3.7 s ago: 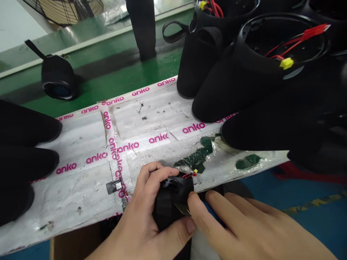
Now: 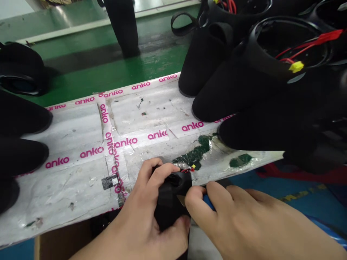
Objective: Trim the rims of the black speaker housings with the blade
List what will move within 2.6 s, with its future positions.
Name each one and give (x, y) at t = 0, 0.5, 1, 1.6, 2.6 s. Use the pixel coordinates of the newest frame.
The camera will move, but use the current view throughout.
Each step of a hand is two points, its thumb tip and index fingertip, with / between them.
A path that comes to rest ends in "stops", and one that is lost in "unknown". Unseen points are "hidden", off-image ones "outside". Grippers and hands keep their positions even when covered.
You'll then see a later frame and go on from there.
black fabric-covered speaker housing: (172, 208) (177, 220) (173, 216) (170, 207) (172, 206)
blue-handled utility knife: hidden (219, 212) (217, 213) (212, 195) hidden
left hand: (176, 211)/(186, 172) (184, 219)/(197, 183) (177, 216)/(173, 169) (164, 226)/(184, 161) (170, 216)/(181, 161)

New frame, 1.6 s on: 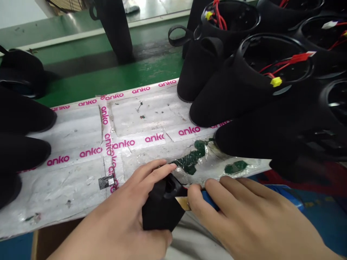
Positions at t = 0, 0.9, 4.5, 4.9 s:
black fabric-covered speaker housing: (162, 209) (163, 208) (150, 198) (153, 194)
blue-handled utility knife: (202, 200) hidden (187, 201) (180, 193)
left hand: (155, 227)/(177, 165) (161, 219)/(174, 165) (142, 195)/(139, 160) (156, 196)/(149, 156)

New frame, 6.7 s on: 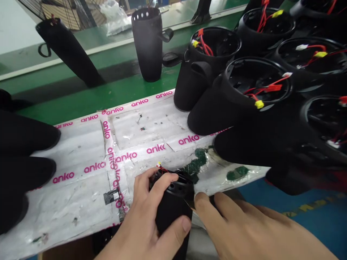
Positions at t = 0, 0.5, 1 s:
black fabric-covered speaker housing: (173, 211) (166, 216) (170, 212)
left hand: (180, 211)/(176, 175) (172, 204)/(166, 174) (163, 201)/(166, 169)

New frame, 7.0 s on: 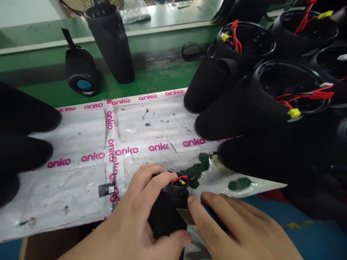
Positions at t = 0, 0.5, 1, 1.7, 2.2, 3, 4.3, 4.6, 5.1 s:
black fabric-covered speaker housing: (168, 215) (170, 210) (171, 210) (167, 212) (167, 210) (168, 218) (160, 220) (161, 218) (161, 212)
blue-handled utility knife: (203, 215) (204, 208) (203, 205) (202, 211) (194, 199) (191, 196) (188, 209) (187, 209) (185, 211)
left hand: (174, 225)/(180, 179) (173, 222)/(182, 178) (175, 220)/(186, 182) (175, 209)/(178, 184) (176, 215)/(181, 187) (177, 210)/(182, 182) (159, 222)/(177, 187) (163, 221)/(173, 185) (171, 213)/(170, 183)
right hand: (213, 215)/(188, 202) (211, 207)/(188, 195) (213, 206)/(192, 201) (207, 205)/(198, 206) (199, 202)/(186, 195) (199, 200)/(192, 203) (201, 217)/(179, 208) (202, 218)/(181, 208) (194, 211)/(177, 203)

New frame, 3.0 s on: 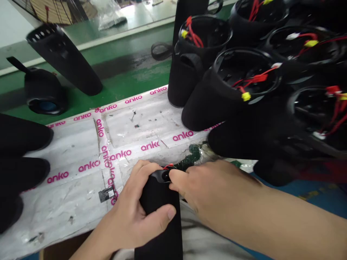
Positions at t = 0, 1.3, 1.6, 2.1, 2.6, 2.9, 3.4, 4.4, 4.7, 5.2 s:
black fabric-covered speaker housing: (160, 211) (154, 214) (154, 212) (151, 207) (152, 199) (155, 204) (155, 214) (157, 204) (158, 202) (161, 204)
blue-handled utility knife: (183, 188) (179, 200) (179, 200) (176, 202) (175, 197) (177, 184) (190, 209) (177, 196) (178, 194) (177, 197)
left hand: (169, 202)/(169, 176) (156, 217)/(164, 181) (158, 215)/(160, 180) (160, 206)/(158, 179) (159, 195)/(160, 177) (155, 189)/(162, 173) (156, 205)/(160, 177) (165, 199)/(166, 175) (165, 197)/(166, 175) (163, 192)/(170, 175)
right hand: (192, 190)/(183, 194) (192, 205)/(171, 200) (193, 205)/(173, 200) (183, 200)/(169, 196) (181, 196)/(171, 195) (189, 203)/(171, 198) (220, 216)/(188, 205) (196, 200)/(177, 198) (197, 200)/(178, 198) (184, 194)/(179, 187)

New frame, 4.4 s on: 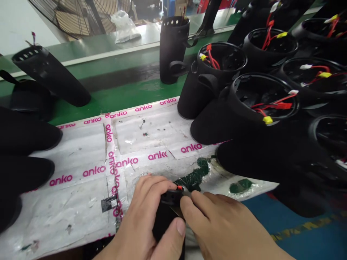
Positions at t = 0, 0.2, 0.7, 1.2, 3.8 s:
black fabric-covered speaker housing: (168, 220) (169, 218) (172, 221) (148, 227) (141, 226)
blue-handled utility knife: (187, 212) (187, 211) (186, 214) (185, 217) (169, 211)
left hand: (175, 215)/(179, 189) (175, 213)/(178, 188) (174, 207)/(183, 189) (133, 208)/(145, 184) (148, 223)/(144, 182)
right hand: (208, 220)/(188, 215) (208, 220)/(189, 216) (193, 210)/(188, 203) (195, 219)/(177, 219) (190, 214)/(166, 206)

